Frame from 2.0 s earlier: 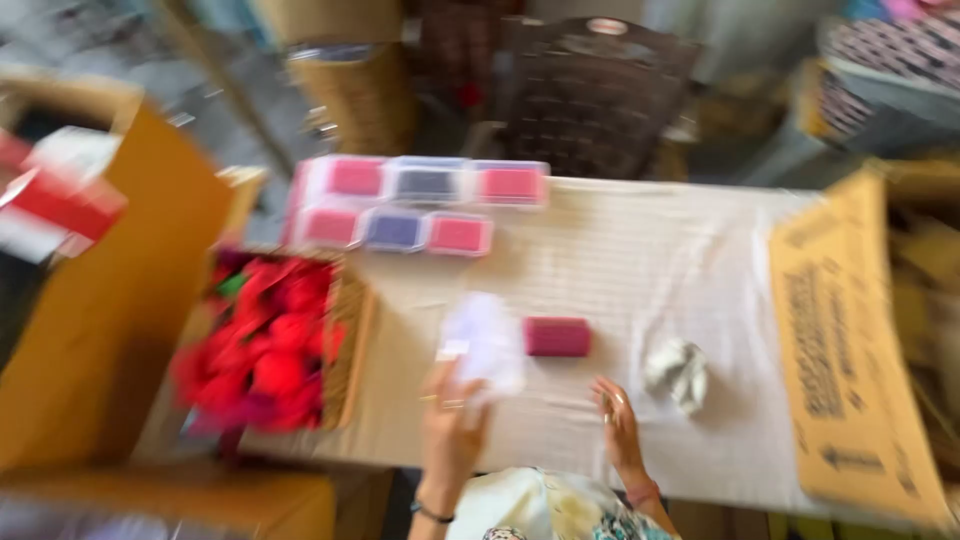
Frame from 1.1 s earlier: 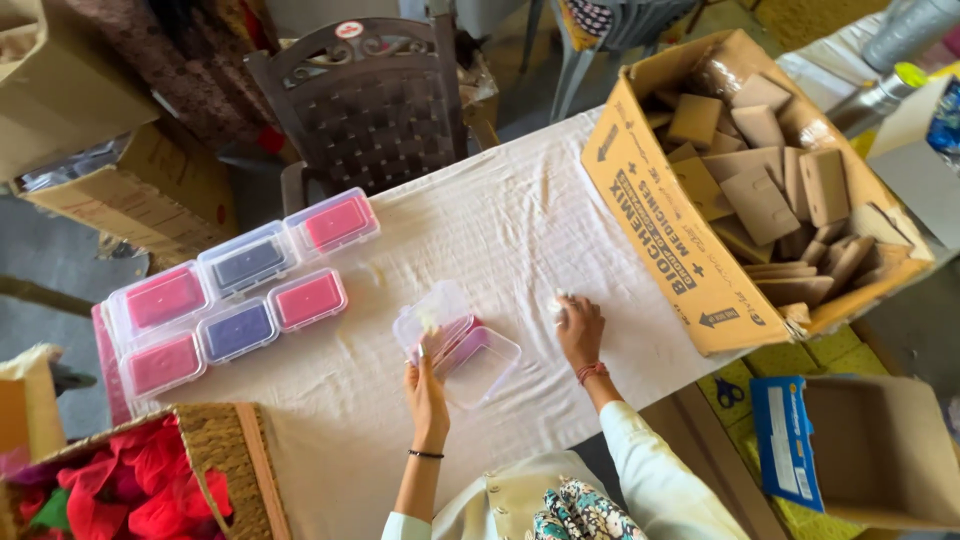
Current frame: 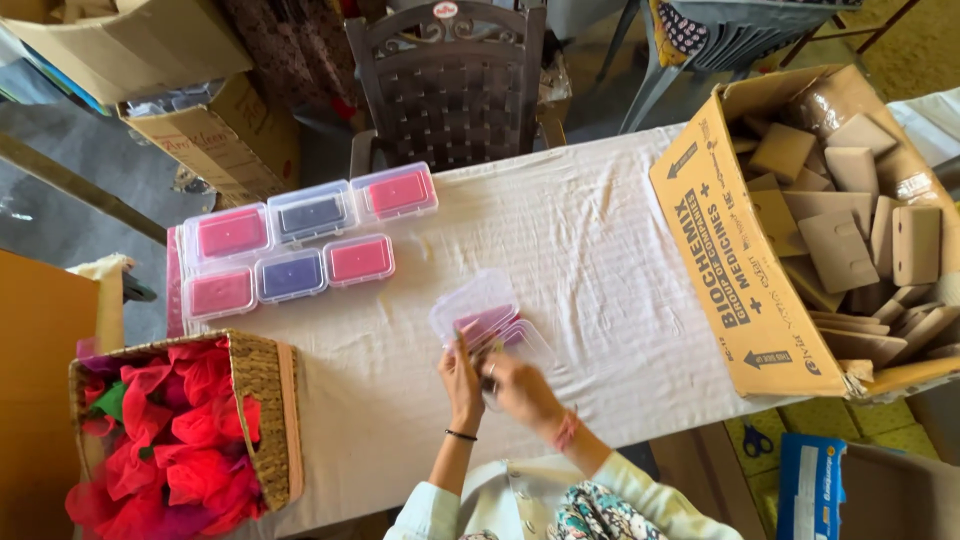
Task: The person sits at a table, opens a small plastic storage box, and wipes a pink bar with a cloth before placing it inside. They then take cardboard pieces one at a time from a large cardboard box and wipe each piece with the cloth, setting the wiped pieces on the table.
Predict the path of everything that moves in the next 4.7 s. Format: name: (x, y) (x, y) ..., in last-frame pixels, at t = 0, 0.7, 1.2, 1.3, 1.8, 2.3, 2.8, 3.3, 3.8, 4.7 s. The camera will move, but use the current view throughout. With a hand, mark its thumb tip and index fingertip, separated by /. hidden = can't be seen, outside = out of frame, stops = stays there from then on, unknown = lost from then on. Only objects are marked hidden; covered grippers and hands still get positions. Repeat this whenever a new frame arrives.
clear plastic hinged box: (489, 324) (500, 322) (491, 324) (492, 331) (509, 303) (514, 356) (488, 342) (468, 323) (476, 326) (467, 317)
white wiping cloth: (489, 360) (495, 334) (513, 304) (495, 307) (526, 325) (573, 319) (493, 327) (477, 347) (498, 327) (502, 298)
left hand: (456, 332)/(474, 325) (455, 332)/(478, 312) (451, 334)/(473, 307) (462, 336)/(489, 320) (477, 345)/(491, 306) (473, 335)/(482, 319) (435, 330)/(470, 316) (423, 331)/(434, 312) (465, 336)/(485, 322) (444, 330)/(466, 305)
right hand: (492, 377)/(481, 366) (503, 363)/(479, 344) (521, 326)/(500, 310) (506, 330)/(487, 312) (506, 333)/(515, 306) (578, 304)/(582, 295) (491, 353)/(471, 332) (489, 373)/(470, 363) (498, 360)/(478, 343) (513, 332)/(502, 301)

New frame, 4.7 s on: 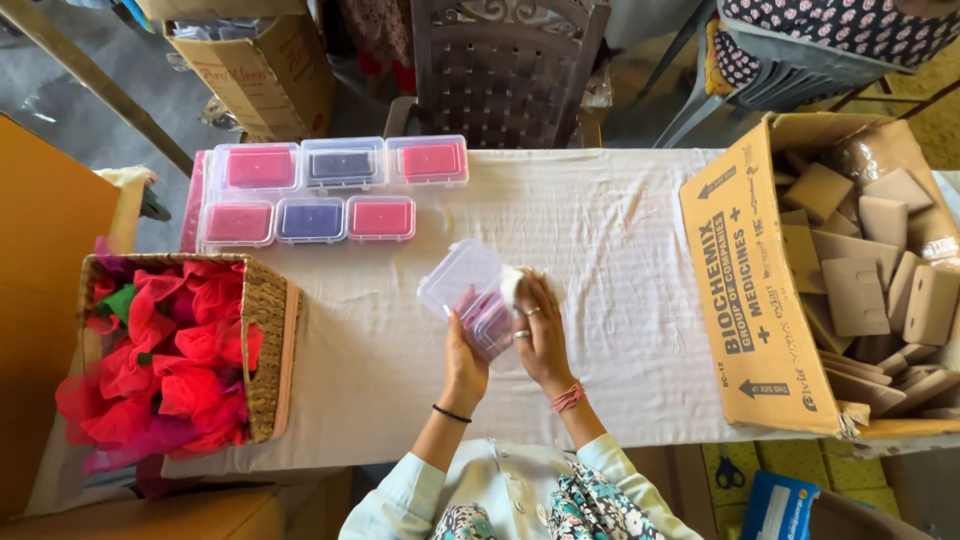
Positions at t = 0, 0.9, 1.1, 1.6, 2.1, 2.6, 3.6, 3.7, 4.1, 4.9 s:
clear plastic hinged box: (473, 300) (463, 308) (455, 306) (451, 308) (480, 290) (468, 293) (510, 354) (508, 343) (505, 303) (489, 319)
white wiping cloth: (513, 285) (530, 303) (501, 318) (507, 338) (517, 309) (500, 315) (530, 359) (541, 333) (539, 328) (510, 310)
left hand: (449, 309)/(474, 289) (431, 320)/(456, 301) (434, 320)/(458, 299) (415, 312)/(444, 292) (464, 313)/(479, 290) (460, 307)/(473, 287) (486, 329)/(494, 348) (482, 324)/(483, 351) (511, 327)/(492, 297) (468, 313)/(491, 320)
right hand: (517, 321)/(511, 288) (527, 322)/(532, 299) (498, 351)/(501, 315) (503, 362)/(499, 347) (500, 334)/(491, 299) (495, 345)/(495, 308) (528, 316)/(508, 325) (537, 311)/(520, 310) (543, 312)/(540, 295) (521, 327)/(512, 298)

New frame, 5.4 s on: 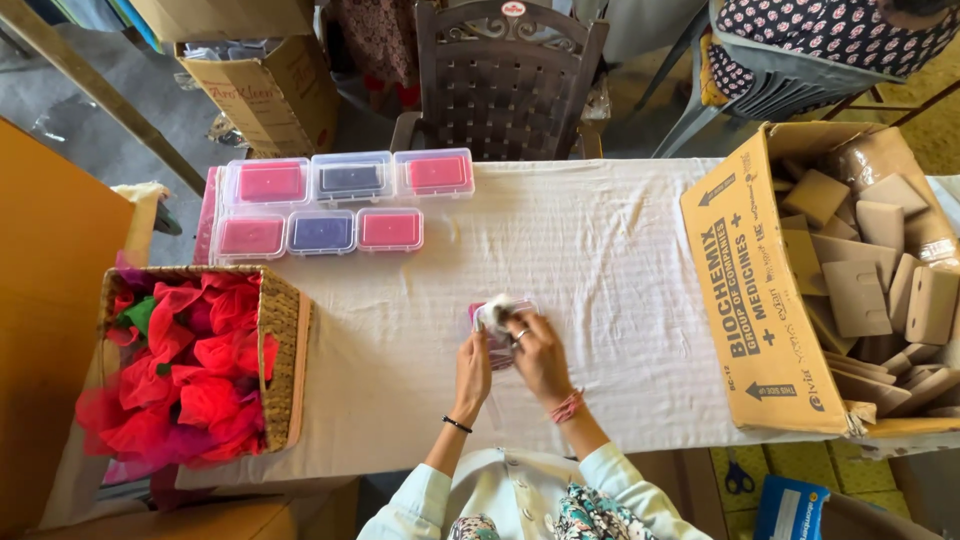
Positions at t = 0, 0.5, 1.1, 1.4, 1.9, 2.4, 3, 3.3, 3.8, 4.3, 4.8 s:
clear plastic hinged box: (495, 333) (496, 333) (469, 384) (470, 391) (471, 388) (489, 367) (503, 374) (501, 368) (417, 367) (455, 310) (472, 314)
white wiping cloth: (497, 315) (517, 343) (623, 343) (614, 308) (614, 317) stops
left hand: (475, 329)/(499, 339) (476, 344)/(493, 330) (418, 382)/(431, 377) (412, 389)/(427, 389) (417, 375)/(436, 371) (460, 380)/(468, 379) (482, 389)/(486, 384) (477, 386)/(482, 382) (413, 384)/(424, 373) (450, 331)/(462, 320) (459, 332)/(473, 323)
right hand: (514, 340)/(507, 320) (518, 362)/(518, 344) (630, 340)/(627, 334) (607, 341)/(613, 322) (505, 377)/(493, 377) (523, 370)/(511, 367) (536, 373)/(525, 370) (541, 369)/(531, 363) (577, 317)/(571, 312) (517, 321)/(529, 312) (513, 324)/(529, 315)

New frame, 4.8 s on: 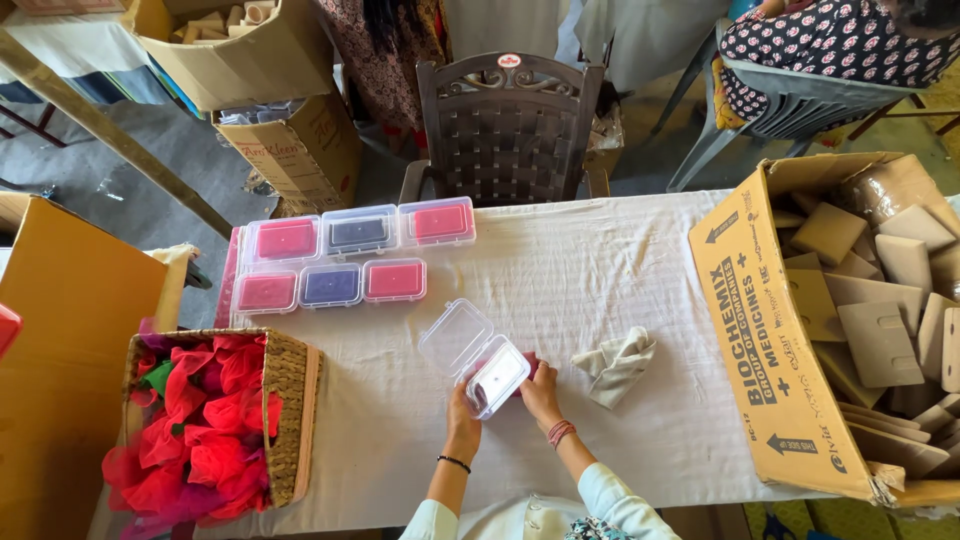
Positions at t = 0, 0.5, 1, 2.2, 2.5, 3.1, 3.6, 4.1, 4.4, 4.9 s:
clear plastic hinged box: (475, 360) (463, 369) (453, 375) (421, 374) (471, 377) (516, 375) (517, 378) (520, 377) (516, 382) (523, 396)
dark pink bar: (513, 374) (515, 395) (525, 403) (532, 393) (526, 400) stops
left hand: (462, 379)/(477, 368) (461, 389)/(478, 377) (478, 395)/(498, 384) (429, 403)/(441, 386) (462, 406)/(465, 389) (498, 386)/(493, 380) (497, 390)/(492, 381) (500, 385)/(490, 375) (507, 391)/(495, 382) (480, 384)/(483, 371)
right hand: (517, 369)/(534, 358) (525, 391)/(521, 380) (536, 406)/(528, 377) (554, 392)/(550, 381) (544, 392)/(541, 381) (545, 384)/(542, 377) (545, 385)/(539, 376) (547, 390)/(549, 385) (544, 397)/(550, 387) (577, 372)/(569, 352)

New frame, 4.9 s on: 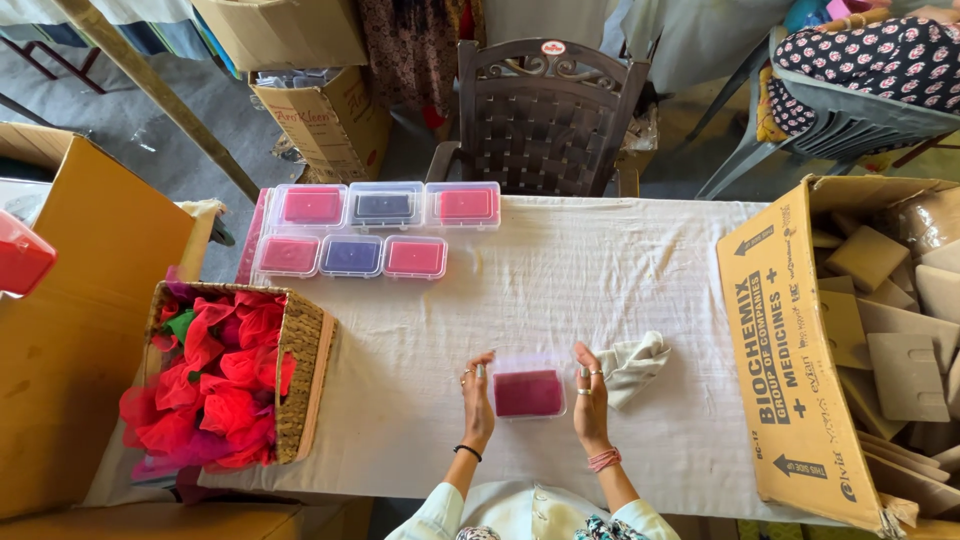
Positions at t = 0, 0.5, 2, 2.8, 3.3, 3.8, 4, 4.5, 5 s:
dark pink bar: (528, 393) (527, 390) (525, 378) (525, 377) (525, 375) (525, 374) (524, 377) (528, 369) (521, 375)
left hand: (486, 370)/(491, 358) (521, 419)/(513, 371) (505, 405)/(511, 369) (512, 403)/(513, 367) (514, 403)/(513, 365) (507, 401)/(485, 369) (508, 395)/(485, 373) (501, 382)/(491, 364) (501, 392)/(477, 370)
right hand: (584, 369)/(578, 348) (547, 417)/(536, 392) (547, 409)/(537, 379) (545, 405)/(536, 378) (546, 402)/(537, 377) (542, 403)/(541, 370) (546, 394)/(566, 364) (559, 391)/(563, 368) (549, 398)/(563, 369)

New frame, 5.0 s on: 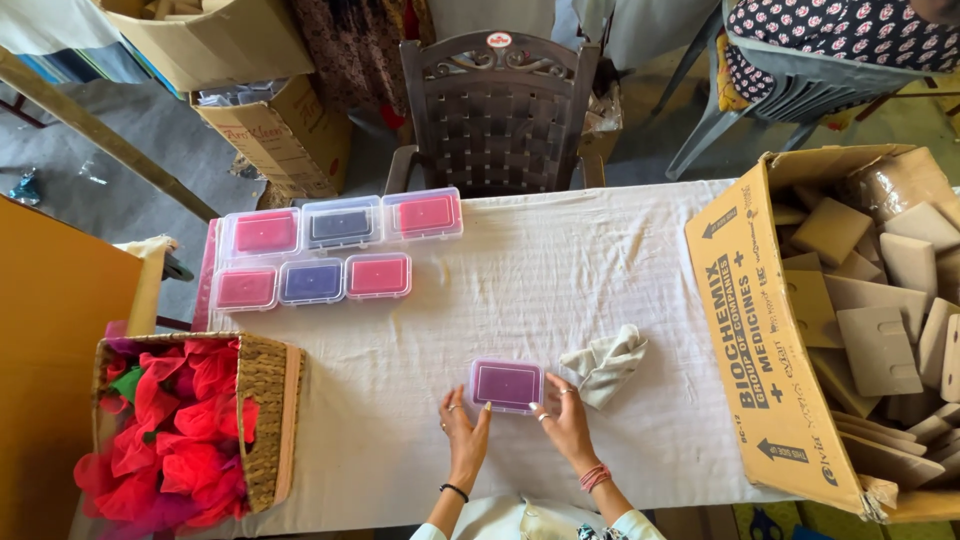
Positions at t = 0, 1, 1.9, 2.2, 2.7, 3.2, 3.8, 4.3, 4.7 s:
clear plastic hinged box: (506, 386) (502, 330) (441, 263) (445, 264) (444, 265) (438, 270) stops
dark pink bar: (506, 386) (501, 330) (442, 265) (445, 266) (445, 267) (438, 272) stops
white wiping cloth: (605, 364) (605, 364) (605, 364) (605, 364) (605, 364) (605, 364) (599, 381) (622, 356) (577, 372)
left hand: (487, 405)/(460, 385) (480, 428)/(457, 395) (485, 430)/(463, 394) (489, 432)/(465, 394) (491, 432)/(465, 396) (489, 432)/(463, 396) (479, 427)/(458, 395) (472, 441)/(452, 408) (470, 438)/(452, 405)
right hand: (535, 407)/(548, 376) (529, 357)/(516, 330) (466, 265)/(464, 231) (453, 261)/(458, 218) (453, 264)/(455, 224) (523, 331)/(530, 303) (588, 410)/(583, 389) (611, 401)/(612, 372) (666, 416)/(654, 387)

